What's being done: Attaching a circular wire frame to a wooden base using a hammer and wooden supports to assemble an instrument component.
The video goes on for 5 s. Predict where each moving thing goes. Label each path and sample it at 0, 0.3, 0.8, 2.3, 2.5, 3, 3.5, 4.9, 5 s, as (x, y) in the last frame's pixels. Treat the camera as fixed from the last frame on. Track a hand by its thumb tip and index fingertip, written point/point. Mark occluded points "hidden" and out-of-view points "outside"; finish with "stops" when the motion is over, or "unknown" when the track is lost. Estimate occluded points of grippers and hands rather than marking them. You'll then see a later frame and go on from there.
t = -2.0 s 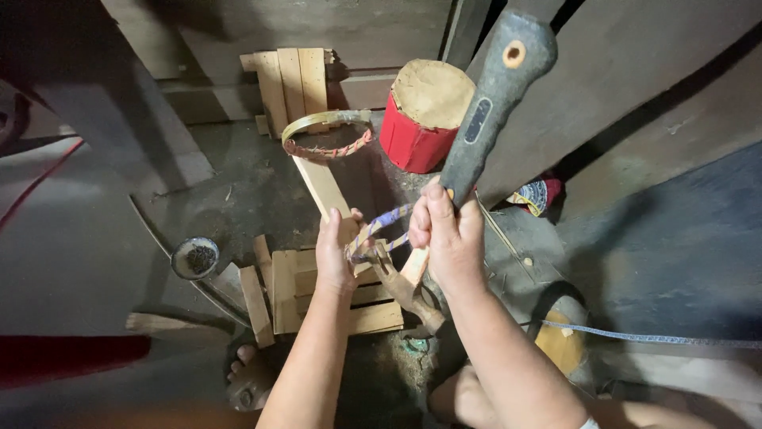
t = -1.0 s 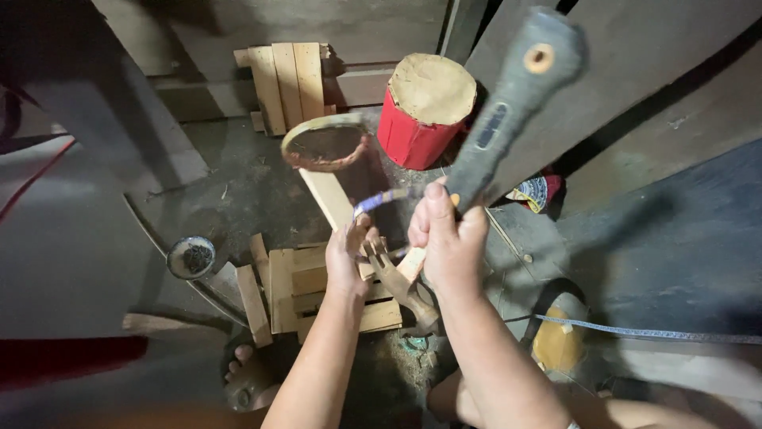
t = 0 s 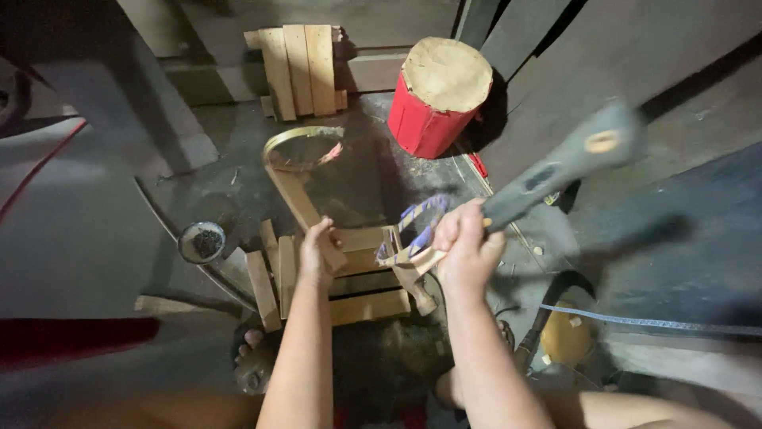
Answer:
claw hammer with gray grip: (491, 214) (422, 230) (423, 232) (433, 235) (457, 244) (457, 271) (448, 276) stops
purple-wrapped hoop: (413, 230) (392, 241) (389, 234) (384, 238) (382, 240) (382, 242) (382, 243) (396, 228) (397, 227)
red-wrapped hoop: (304, 149) (316, 175) (332, 189) (351, 196) (349, 198) (357, 197) (354, 195) (251, 200) (253, 199)
long wooden slat: (306, 216) (312, 236) (335, 249) (346, 254) (342, 254) (342, 252) (339, 250) (261, 252) (264, 247)
left hand: (328, 221)/(327, 223) (332, 241)/(323, 233) (355, 252)/(353, 254) (360, 254)/(364, 256) (354, 256)/(356, 257) (357, 260)/(356, 257) (348, 259)/(338, 248) (287, 276)/(275, 283) (286, 278)/(274, 283)
right hand: (478, 200)/(455, 237) (409, 223)/(409, 225) (412, 227)/(408, 230) (426, 217)/(427, 233) (450, 227)/(451, 238) (443, 272)/(465, 268) (401, 245)/(402, 240) (416, 247)/(416, 246) (417, 246)/(417, 244)

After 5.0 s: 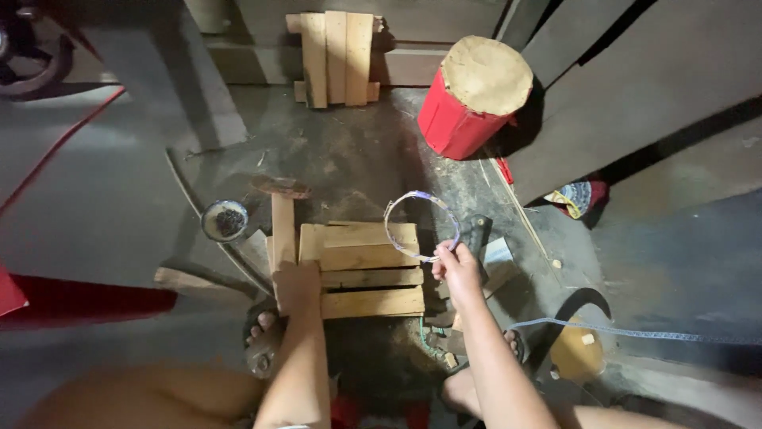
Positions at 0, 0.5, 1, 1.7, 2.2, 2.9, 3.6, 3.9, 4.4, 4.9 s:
claw hammer with gray grip: (469, 281) (469, 281) (469, 281) (469, 281) (469, 281) (469, 281) (487, 291) (504, 294) (506, 274) (466, 285)
purple-wrapped hoop: (421, 226) (431, 220) (416, 229) (411, 232) stops
pale wooden slat: (310, 253) (340, 232) (375, 251) (366, 251) stops
left hand: (306, 268)/(293, 272) (322, 232)/(321, 236) (362, 248)/(364, 245) (395, 256)/(389, 241) (405, 267)/(401, 244) (411, 273)/(403, 250) stops
right hand: (441, 247)/(440, 246) (450, 242)/(443, 242) (431, 253)/(430, 259) (419, 260)/(425, 264) (408, 261)/(420, 265) (452, 285)/(479, 271) (471, 307)/(469, 303) (486, 304)/(482, 299) (481, 272)/(489, 265) (446, 272)/(454, 283)

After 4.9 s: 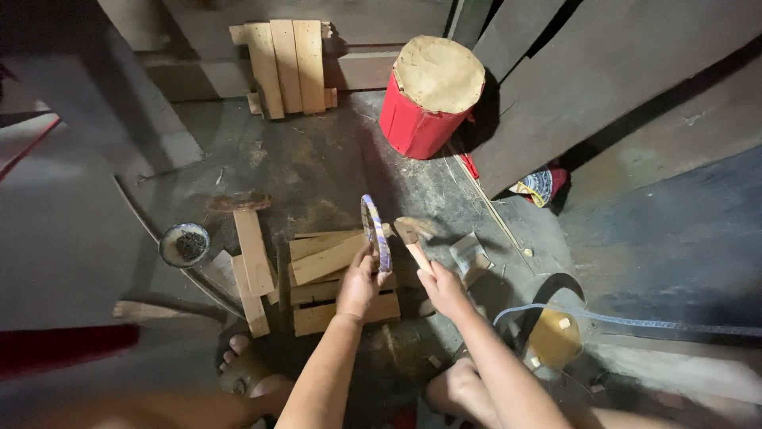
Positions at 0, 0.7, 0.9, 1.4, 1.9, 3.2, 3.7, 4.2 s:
claw hammer with gray grip: (438, 284) (431, 288) (431, 285) (440, 285) (452, 298) (456, 307) (447, 307) (452, 310)
left hand: (388, 275)/(377, 259) (391, 273)/(377, 263) (391, 273)/(377, 265) (354, 273)/(346, 252) (338, 258)/(332, 242) (359, 275)/(351, 260) (366, 279)/(353, 266) (365, 273)/(361, 271)
right hand: (419, 273)/(428, 283) (411, 280)/(423, 285) (414, 279)/(424, 284) (423, 276)/(435, 283) (436, 287)/(446, 298) (441, 296)/(451, 297) (417, 293)/(431, 283) (450, 315)/(454, 302)

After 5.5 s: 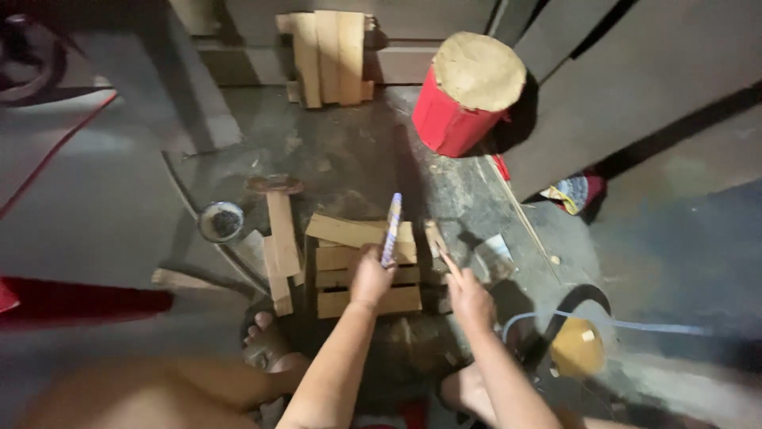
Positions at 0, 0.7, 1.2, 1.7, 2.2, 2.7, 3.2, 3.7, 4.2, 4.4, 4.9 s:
claw hammer with gray grip: (462, 286) (469, 301) (466, 302) (491, 318) (491, 318) (479, 306) (481, 298) (534, 244) (535, 245) (589, 267) (622, 273)
red-wrapped hoop: (274, 185) (274, 185) (311, 190) (472, 182) (533, 188) (419, 185) (417, 183) (393, 189) (416, 215) (431, 226) (465, 268)
long wooden slat: (282, 234) (282, 234) (289, 227) (411, 217) (433, 192) (331, 202) (322, 192) (304, 180) (335, 180) (353, 176) (409, 180)
left hand: (393, 265)/(385, 259) (279, 251)/(268, 252) (292, 234)/(285, 237) (387, 243)/(377, 235) (359, 243)/(405, 179) (376, 192)/(372, 192) (378, 183)/(363, 186) (345, 176)/(334, 164) (357, 178)/(367, 186) (378, 183)/(377, 168) (427, 204)/(430, 177)
right hand: (449, 281)/(459, 285) (456, 294)/(474, 279) (446, 284)/(452, 270) (475, 221)/(512, 186) (529, 228)/(521, 211) (474, 289)/(480, 267) (470, 287)/(482, 269) (518, 276)/(508, 224) (519, 256)/(516, 218) (630, 251)/(600, 222) (674, 279)/(625, 259)

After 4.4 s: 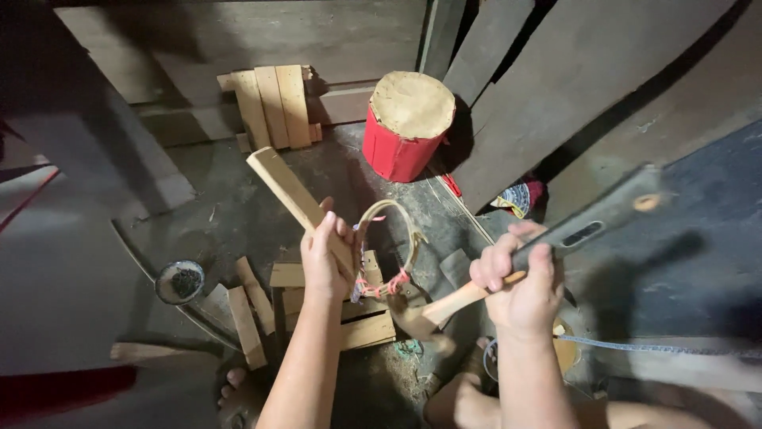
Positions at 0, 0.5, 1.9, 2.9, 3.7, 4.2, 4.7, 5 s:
claw hammer with gray grip: (518, 265) (539, 265) (558, 283) (541, 280) (528, 262) (456, 266) (430, 315) (429, 320)
red-wrapped hoop: (386, 248) (418, 282) (425, 250) (412, 268) (416, 274) (334, 187) (328, 178) (350, 191)
long wooden slat: (304, 210) (351, 208) (327, 254) (250, 291) stops
left hand: (328, 214)/(329, 201) (373, 227)/(377, 203) (328, 240)/(339, 230) (271, 279)/(252, 284) (378, 292)/(378, 280) (338, 239)/(329, 222) (316, 231)/(322, 219) (327, 234)/(340, 226)
right hand: (543, 245)/(517, 223) (568, 262)/(532, 251) (633, 264)/(583, 272) (632, 267)/(577, 268) (554, 231)/(529, 246) (437, 256)/(445, 253) (418, 324)/(419, 313) (424, 323)/(418, 322)

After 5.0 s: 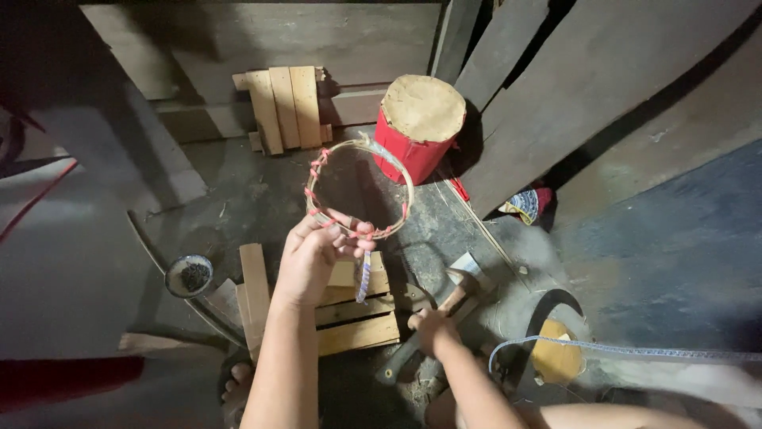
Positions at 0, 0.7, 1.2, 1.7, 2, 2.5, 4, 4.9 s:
red-wrapped hoop: (360, 189) (421, 217) (435, 225) (444, 229) (445, 225) (440, 220) (246, 253) (296, 230)
left hand: (335, 231)/(348, 223) (402, 261)/(404, 257) (416, 257)/(410, 255) (421, 258)/(410, 259) (422, 257)/(416, 258) (415, 250)/(413, 251) (262, 269)/(260, 268) (301, 260)/(291, 250)
right hand: (427, 324)/(420, 323) (416, 254)/(411, 250) (427, 258)/(425, 255) (427, 252)/(428, 254) (431, 253)/(425, 256) (427, 252)/(425, 250) (361, 325)/(370, 291) (432, 329)/(425, 315)

